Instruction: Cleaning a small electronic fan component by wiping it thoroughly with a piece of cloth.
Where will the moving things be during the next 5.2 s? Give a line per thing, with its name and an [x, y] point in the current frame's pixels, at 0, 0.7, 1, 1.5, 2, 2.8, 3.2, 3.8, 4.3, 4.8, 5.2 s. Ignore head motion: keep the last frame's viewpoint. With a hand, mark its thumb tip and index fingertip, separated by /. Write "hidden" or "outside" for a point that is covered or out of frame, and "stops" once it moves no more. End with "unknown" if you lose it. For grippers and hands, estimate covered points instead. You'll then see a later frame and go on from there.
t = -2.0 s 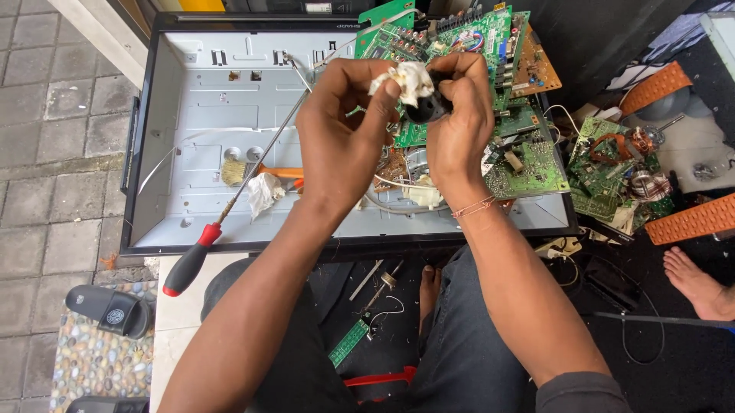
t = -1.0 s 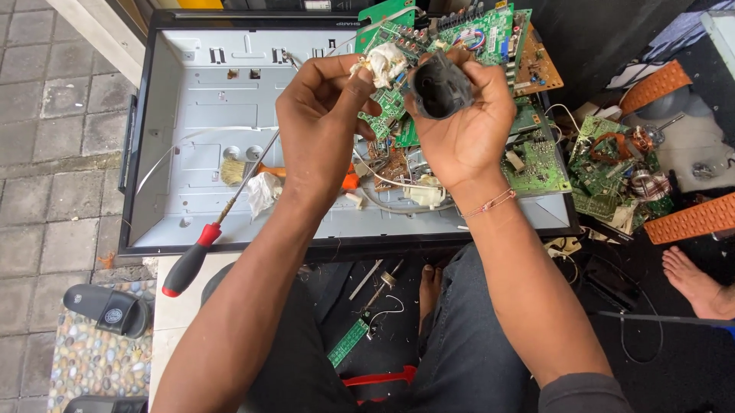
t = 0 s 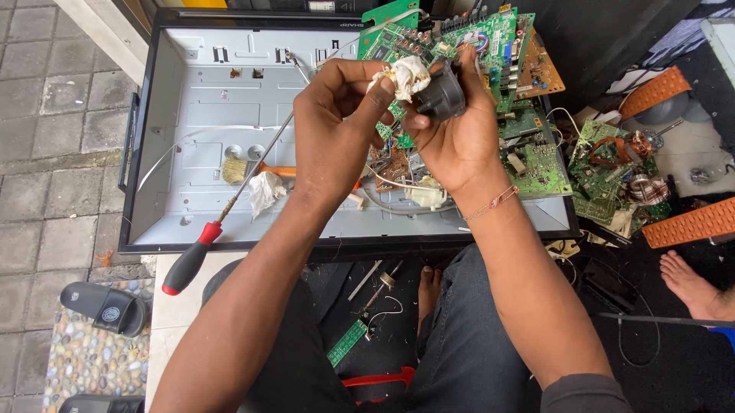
stained crumpled white cloth: [405, 77] [419, 97] [417, 102] [418, 108] [408, 98] [418, 117] [423, 90] [428, 105] [430, 100] [419, 98] [429, 93]
left hand: [390, 81]/[386, 76] [418, 115]/[421, 93] [416, 124]/[416, 99] [406, 117]/[420, 90] [401, 106]/[397, 96] [408, 122]/[410, 120] [418, 106]/[415, 98] [427, 120]/[420, 125] [427, 115]/[421, 120] [414, 113]/[417, 120] [422, 100]/[415, 102]
right hand: [470, 53]/[432, 72] [461, 50]/[449, 74] [458, 50]/[440, 75] [454, 55]/[444, 83] [455, 60]/[437, 89] [474, 52]/[447, 81] [469, 54]/[455, 79] [475, 50]/[462, 79] [476, 55]/[459, 84] [463, 63]/[449, 75] [468, 49]/[452, 70]

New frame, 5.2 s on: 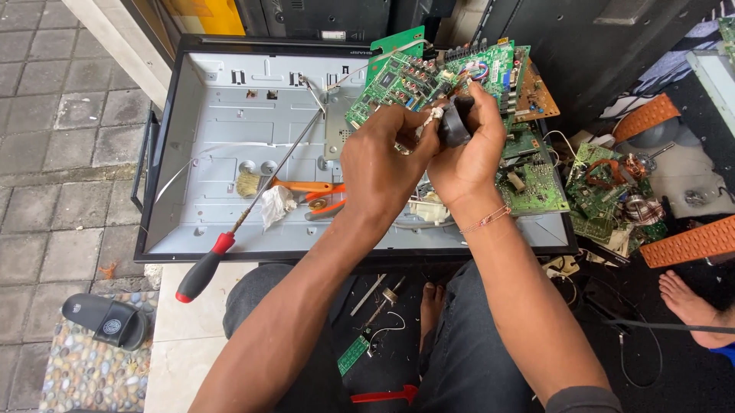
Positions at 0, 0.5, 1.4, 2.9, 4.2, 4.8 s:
black round plastic component: [455, 120] [459, 129] [465, 132] [465, 115] [476, 118] [468, 124]
stained crumpled white cloth: [434, 116] [439, 130] [452, 131] [445, 112] [421, 114] [357, 162]
left hand: [427, 122]/[421, 124] [433, 136]/[427, 142] [443, 140]/[445, 136] [436, 122]/[436, 115] [418, 126]/[417, 122] [351, 174]/[349, 174]
right hand: [469, 78]/[455, 96] [475, 91]/[460, 104] [475, 89]/[463, 115] [493, 85]/[458, 93] [501, 80]/[469, 97] [493, 88]/[464, 105]

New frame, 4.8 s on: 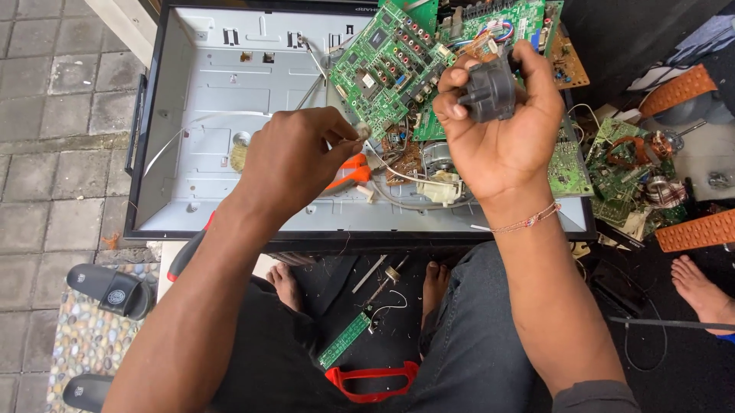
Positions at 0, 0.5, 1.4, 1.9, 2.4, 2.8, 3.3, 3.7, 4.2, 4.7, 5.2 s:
black round plastic component: [489, 91] [484, 99] [483, 99] [468, 101] [431, 130] [439, 123] [444, 110] [454, 98] [472, 89] [463, 93] [466, 90]
stained crumpled white cloth: [361, 133] [356, 199] [356, 199] [356, 199] [356, 199] [356, 199] [356, 199] hidden hidden hidden hidden
crumpled white cloth: hidden hidden hidden [362, 124] [401, 89] [405, 82] [395, 82] [445, 102] [475, 114] [462, 119] [462, 120]
left hand: [353, 146]/[351, 147] [323, 188]/[333, 184] [271, 179]/[269, 179] [359, 125]/[359, 101] [384, 96]/[392, 57] [377, 71]/[384, 60] [386, 84]/[380, 92] [424, 117]/[438, 94] [453, 132]/[469, 110] [442, 137]/[454, 108] [433, 140]/[453, 105]
right hand: [522, 47]/[487, 67] [513, 57]/[476, 80] [511, 60]/[473, 78] [497, 53]/[476, 72] [409, 94]/[418, 102] [425, 87]/[430, 97] [454, 61]/[450, 70] [481, 45]/[454, 63] [502, 48]/[482, 63] [492, 49]/[470, 64] [491, 45]/[481, 67]

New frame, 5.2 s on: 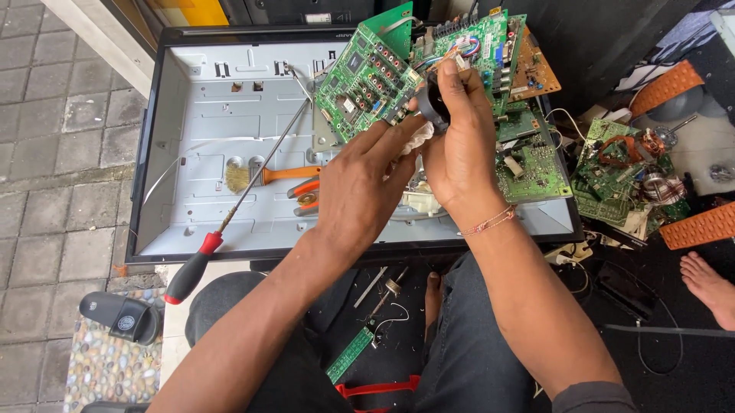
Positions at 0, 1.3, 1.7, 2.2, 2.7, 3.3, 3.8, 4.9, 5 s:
black round plastic component: [431, 107] [445, 100] [425, 90] [436, 98] [438, 99] [443, 94] [441, 93] [426, 96] [428, 100]
crumpled white cloth: [418, 137] [403, 118] [433, 110] [438, 125] [438, 132] [424, 136] [434, 127] [429, 121] [437, 127]
left hand: [404, 155]/[420, 122] [397, 121]/[416, 94] [410, 133]/[434, 91] [416, 150]/[444, 115] [429, 154]/[443, 119] [406, 148]/[437, 126] [433, 150]/[444, 116] [422, 148]/[432, 102] [421, 158]/[437, 108]
right hand: [448, 65]/[443, 85] [462, 55]/[435, 73] [447, 65]/[429, 84] [464, 70]/[435, 91] [471, 70]/[437, 89] [472, 62]/[429, 79] [468, 66]/[447, 84] [453, 80]/[445, 71] [462, 81]/[448, 74]

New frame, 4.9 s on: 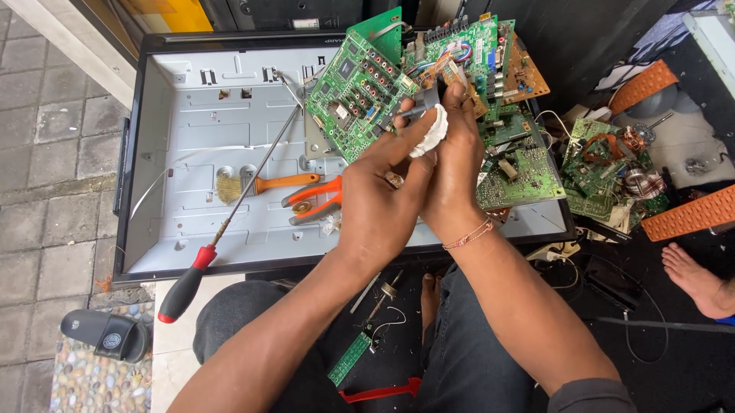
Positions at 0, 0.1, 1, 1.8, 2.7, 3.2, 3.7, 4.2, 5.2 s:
black round plastic component: [424, 104] [426, 108] [431, 110] [398, 98] [399, 91] [405, 103] [391, 98] [412, 93] [395, 100]
crumpled white cloth: [431, 131] [438, 136] [434, 143] [372, 100] [403, 115] [385, 97] [399, 124] [368, 111] [372, 97]
left hand: [425, 157]/[433, 112] [422, 167]/[438, 117] [407, 158]/[435, 133] [383, 119]/[371, 83] [392, 135]/[403, 119] [373, 127]/[381, 78] [385, 144]/[400, 116] [356, 116]/[364, 126] [365, 126]/[368, 83]
right hand: [451, 89]/[441, 79] [460, 90]/[445, 82] [463, 84]/[430, 96] [423, 89]/[399, 80] [430, 88]/[421, 87] [436, 84]/[392, 74] [431, 85]/[394, 81] [452, 74]/[397, 77] [420, 96]/[402, 55]

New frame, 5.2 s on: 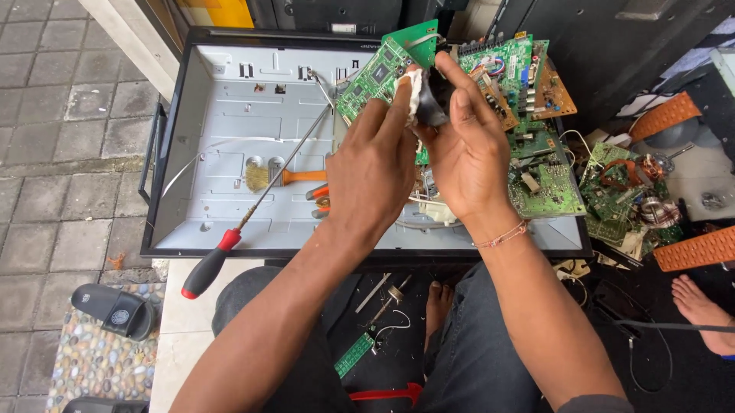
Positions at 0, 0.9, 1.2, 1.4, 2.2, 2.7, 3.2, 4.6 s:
black round plastic component: [432, 99] [425, 97] [437, 91] [440, 89] [430, 97] [438, 96] [452, 108] [463, 110]
crumpled white cloth: [410, 94] [403, 106] [421, 106] [423, 96] [388, 85] [402, 94] [413, 105] [426, 120]
left hand: [400, 121]/[408, 80] [412, 138]/[402, 98] [435, 135]/[420, 97] [435, 124]/[422, 85] [380, 105]/[375, 123] [395, 105]/[399, 118] [416, 112]/[407, 127] [423, 134]/[420, 123]
right hand: [457, 96]/[441, 57] [434, 105]/[440, 71] [445, 100]/[443, 75] [444, 103]/[445, 78] [455, 99]/[435, 62] [459, 96]/[441, 60] [472, 95]/[444, 68] [484, 81]/[471, 74]

